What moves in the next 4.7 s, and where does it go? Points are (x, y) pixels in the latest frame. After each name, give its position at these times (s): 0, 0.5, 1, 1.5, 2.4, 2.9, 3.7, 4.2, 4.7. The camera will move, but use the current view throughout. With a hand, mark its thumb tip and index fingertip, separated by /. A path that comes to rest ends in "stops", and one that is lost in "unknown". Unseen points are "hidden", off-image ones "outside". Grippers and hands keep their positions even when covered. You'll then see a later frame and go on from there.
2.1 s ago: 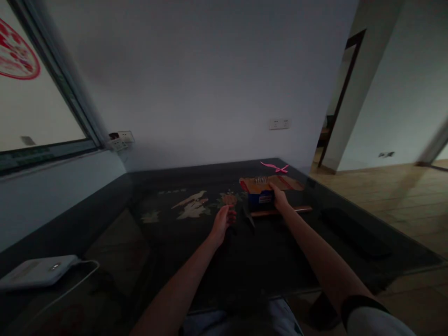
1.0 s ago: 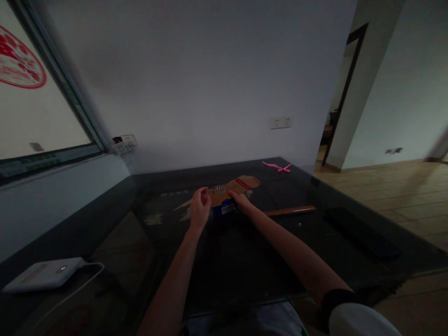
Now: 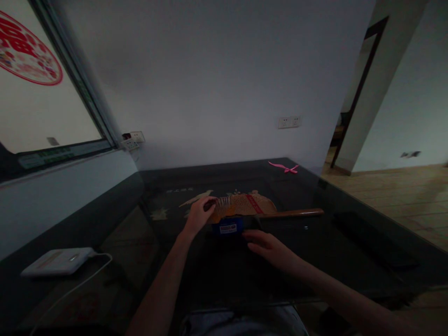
left hand: (215, 206)/(218, 200) (212, 206)/(216, 201) (213, 205)/(216, 203) (212, 202)/(212, 203) (215, 203)/(216, 204) (214, 203)/(215, 203) (188, 200)/(189, 201) (178, 231)/(181, 230) (174, 233)/(179, 227)
right hand: (247, 242)/(241, 234) (233, 201)/(230, 200) (231, 200)/(230, 201) (232, 198)/(230, 199) (228, 200)/(227, 201) (229, 196)/(227, 198) (234, 191)/(231, 196) (191, 240)/(190, 241) (179, 234)/(179, 235)

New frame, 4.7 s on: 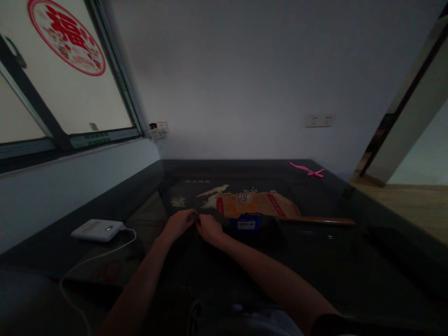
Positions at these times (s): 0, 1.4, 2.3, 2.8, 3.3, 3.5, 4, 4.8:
left hand: (193, 220)/(197, 215) (192, 217)/(194, 215) (191, 221)/(195, 216) (189, 217)/(191, 215) (193, 216)/(195, 215) (192, 216)/(194, 215) (192, 212)/(195, 211) (243, 200)/(243, 200)
right hand: (198, 223)/(198, 224) (198, 229)/(199, 224) (196, 224)/(195, 222) (203, 233)/(203, 228) (202, 223)/(199, 222) (199, 229)/(199, 224) (246, 206)/(244, 208) (245, 198)/(244, 199)

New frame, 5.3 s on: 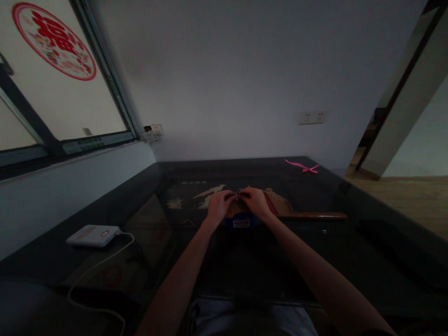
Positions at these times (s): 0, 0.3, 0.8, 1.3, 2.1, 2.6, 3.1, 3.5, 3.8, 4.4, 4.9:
bunch of metal nails: (237, 196) (237, 196) (225, 196) (189, 221) (191, 209) (191, 210) (191, 212) (194, 212) (194, 213) (188, 218) (188, 218)
left hand: (236, 197)/(236, 198) (235, 195)/(236, 198) (193, 200)/(193, 202) (189, 214)/(189, 216) (191, 211)/(190, 210) (187, 213)/(187, 210) (190, 211)/(191, 208) (189, 212)/(194, 209) (188, 215)/(193, 211) (178, 216)/(182, 213) (176, 218)/(177, 217)
right hand: (239, 196)/(238, 196) (240, 193)/(238, 194) (225, 200)/(224, 202) (189, 229)/(190, 230) (180, 281)/(176, 260) (194, 267)/(194, 259) (204, 230)/(205, 228) (202, 214)/(202, 214) (200, 216)/(199, 216) (199, 222)/(197, 219) (230, 254)/(223, 254)

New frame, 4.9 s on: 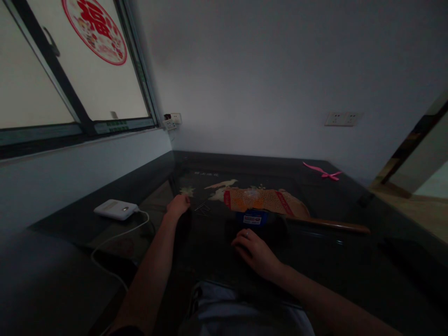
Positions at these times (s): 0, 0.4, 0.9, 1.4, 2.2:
left hand: (188, 205)/(189, 204) (193, 205)/(193, 205) (200, 204)/(201, 203) stops

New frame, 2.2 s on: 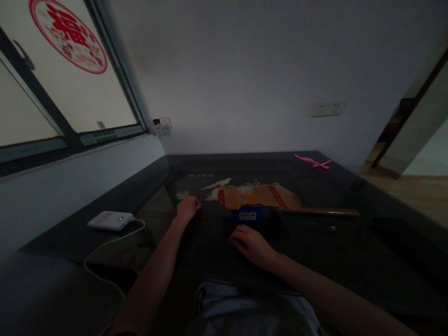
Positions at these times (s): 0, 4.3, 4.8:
hammer with wooden handle: (314, 211) (218, 191) (219, 191)
right hand: (236, 242)/(230, 244) (218, 195)/(219, 193) (220, 195)/(219, 192)

